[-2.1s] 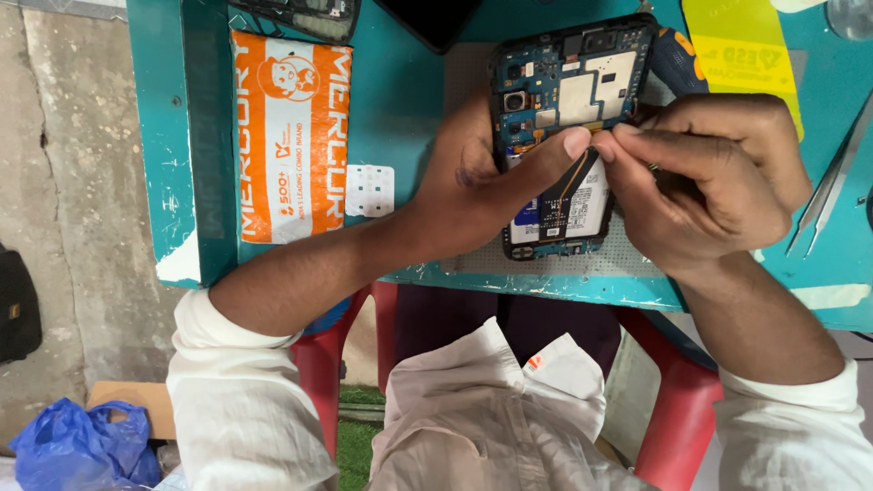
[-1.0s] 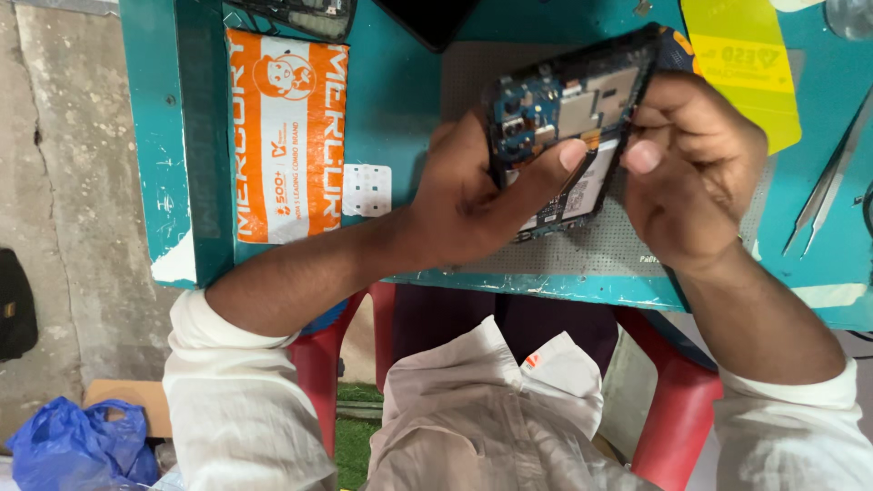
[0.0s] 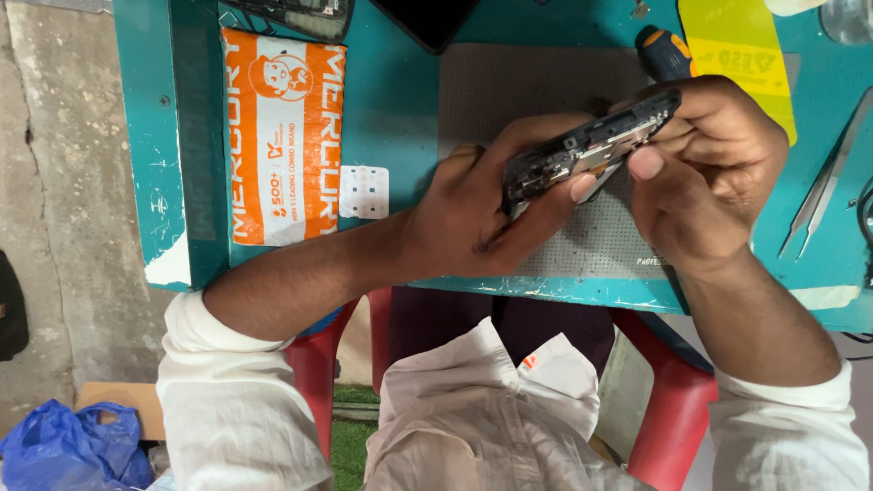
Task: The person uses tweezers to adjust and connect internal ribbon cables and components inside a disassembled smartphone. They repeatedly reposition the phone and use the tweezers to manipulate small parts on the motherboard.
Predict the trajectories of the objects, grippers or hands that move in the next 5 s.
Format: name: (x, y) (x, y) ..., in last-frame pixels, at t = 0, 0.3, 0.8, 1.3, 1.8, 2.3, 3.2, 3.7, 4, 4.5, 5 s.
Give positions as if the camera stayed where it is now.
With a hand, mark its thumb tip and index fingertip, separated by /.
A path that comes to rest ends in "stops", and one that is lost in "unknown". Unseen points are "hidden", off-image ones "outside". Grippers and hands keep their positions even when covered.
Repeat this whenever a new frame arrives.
disassembled smartphone: (589, 154) (590, 155) (588, 159) (586, 158) (590, 165) (593, 172) (584, 158) (592, 163) stops
left hand: (583, 188)/(583, 124) (581, 191)/(581, 124) (578, 192)/(584, 133) (578, 193)/(583, 134) (576, 198)/(578, 141) (567, 202)/(586, 170) (576, 197)/(576, 147) (570, 200)/(577, 166) (574, 203)/(577, 166) (570, 198)/(579, 166) (576, 202)/(576, 151)
right hand: (647, 154)/(651, 114) (642, 151)/(654, 111) (631, 149)/(644, 119) (631, 151)/(645, 117) (631, 150)/(646, 122) (631, 154)/(643, 130) (635, 155)/(638, 118) (645, 153)/(648, 118) stops

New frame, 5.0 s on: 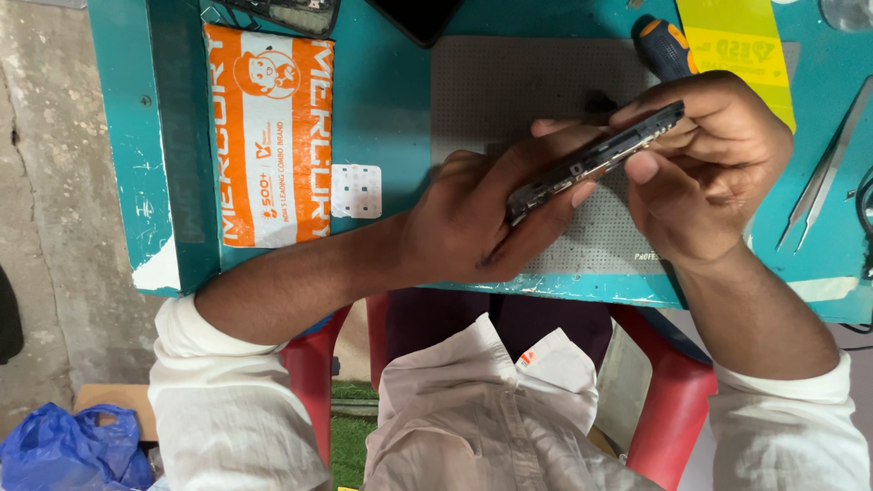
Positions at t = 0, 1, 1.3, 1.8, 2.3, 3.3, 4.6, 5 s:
left hand: (576, 199)/(577, 147) (578, 206)/(584, 147) (572, 201)/(570, 141) (557, 191)/(575, 170) (565, 196)/(573, 167) (574, 194)/(569, 133) (574, 193)/(578, 133) (575, 193)/(578, 129)
right hand: (639, 149)/(648, 116) (629, 143)/(638, 121) (637, 144)/(641, 114) (632, 145)/(632, 109) (628, 142)/(634, 114) stops

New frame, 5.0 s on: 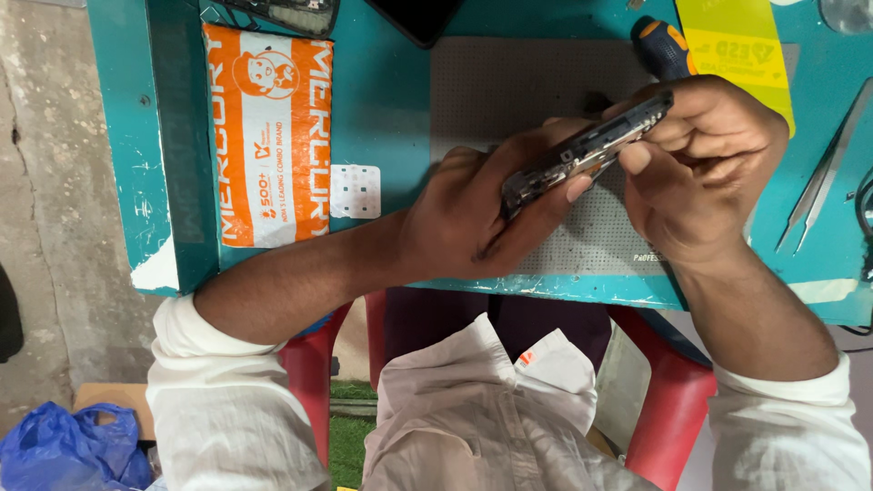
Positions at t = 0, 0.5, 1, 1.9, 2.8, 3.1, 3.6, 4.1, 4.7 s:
disassembled smartphone: (585, 154) (577, 143) (553, 142) (550, 148) (570, 138) stops
left hand: (576, 193)/(579, 129) (566, 184)/(565, 121) (565, 171)/(571, 131) (563, 180)/(573, 145) (566, 176)/(558, 121) (568, 179)/(558, 114) (570, 182)/(554, 108) (572, 184)/(559, 108) (568, 181)/(554, 115)
right hand: (633, 143)/(639, 111) (642, 141)/(642, 99) (756, 155)/(761, 105) (749, 200)/(762, 155) (633, 120)/(654, 70) (627, 122)/(650, 80) (628, 118)/(658, 77) (628, 127)/(659, 79) (624, 118)/(648, 80)

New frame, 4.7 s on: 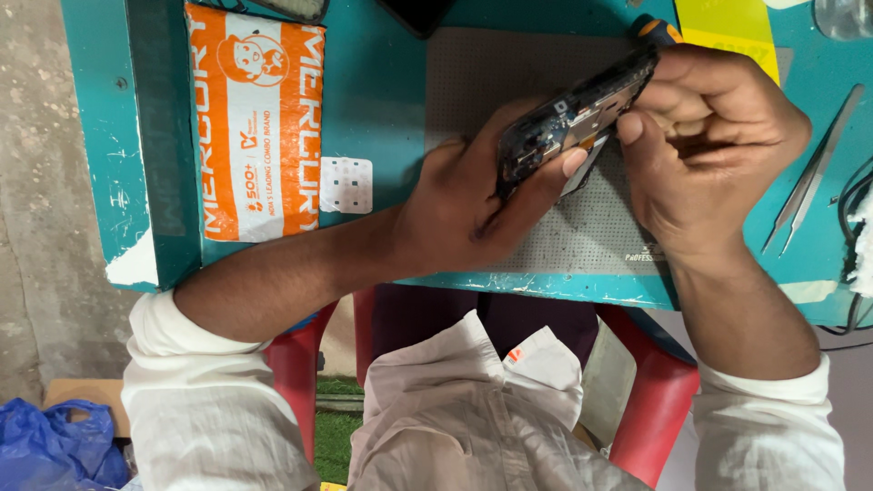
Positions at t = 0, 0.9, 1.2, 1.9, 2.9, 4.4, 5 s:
disassembled smartphone: (576, 125) (578, 125) (580, 126) (577, 126) (578, 126) (540, 146) (544, 128)
left hand: (569, 174)/(556, 105) (572, 172)/(561, 99) (572, 173)/(562, 101) (572, 171)/(565, 103) (571, 175)/(564, 101) (558, 129)/(562, 88) (567, 109)/(581, 63)
right hand: (626, 110)/(651, 71) (647, 99)/(661, 75) (642, 93)/(662, 72) (636, 95)/(660, 67) (641, 107)/(663, 73) (609, 84)/(628, 31) (617, 66)/(637, 3)

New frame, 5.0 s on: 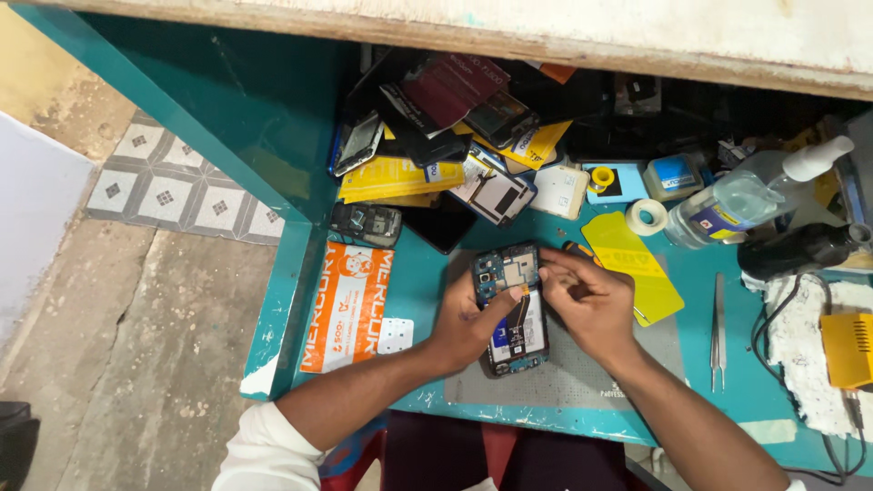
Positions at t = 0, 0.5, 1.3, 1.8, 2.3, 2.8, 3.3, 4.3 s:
left hand: (517, 294)/(522, 276) (515, 298)/(519, 282) (515, 301)/(518, 282) (514, 298)/(518, 280) (518, 298)/(518, 284) (520, 302)/(512, 282) (521, 305)/(514, 285) (525, 313)/(519, 284)
right hand: (544, 279)/(546, 254) (541, 283)/(543, 259) (543, 287)/(544, 263) (543, 285)/(544, 262) (545, 282)/(544, 268) (548, 284)/(551, 267) (547, 278)/(549, 265) (556, 296)/(546, 287)

